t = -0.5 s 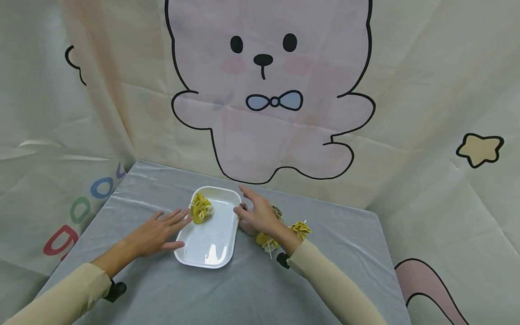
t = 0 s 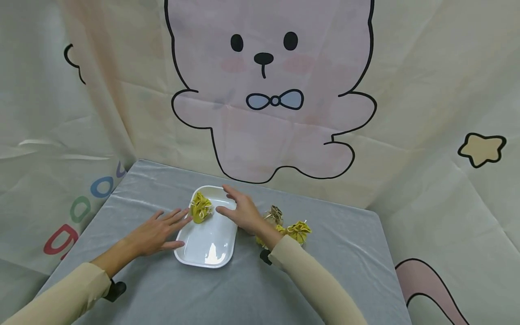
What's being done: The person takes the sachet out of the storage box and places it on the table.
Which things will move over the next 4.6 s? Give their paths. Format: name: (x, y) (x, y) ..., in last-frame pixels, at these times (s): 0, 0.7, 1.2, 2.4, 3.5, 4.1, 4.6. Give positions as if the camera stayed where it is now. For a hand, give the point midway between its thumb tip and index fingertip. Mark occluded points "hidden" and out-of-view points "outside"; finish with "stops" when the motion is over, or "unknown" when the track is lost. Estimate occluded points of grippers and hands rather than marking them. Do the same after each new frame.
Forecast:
right hand: (221, 197) (209, 198) (204, 198) (198, 206) (204, 205) (205, 204) (209, 202)

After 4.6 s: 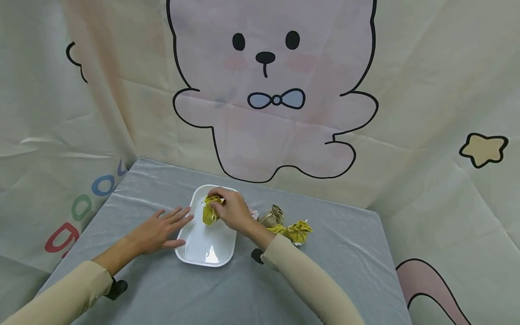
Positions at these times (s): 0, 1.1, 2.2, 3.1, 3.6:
yellow drawstring sachet: (211, 211) (235, 222) (248, 238) (248, 244) (249, 244)
right hand: (210, 201) (238, 213) (250, 228) (253, 232) (272, 225)

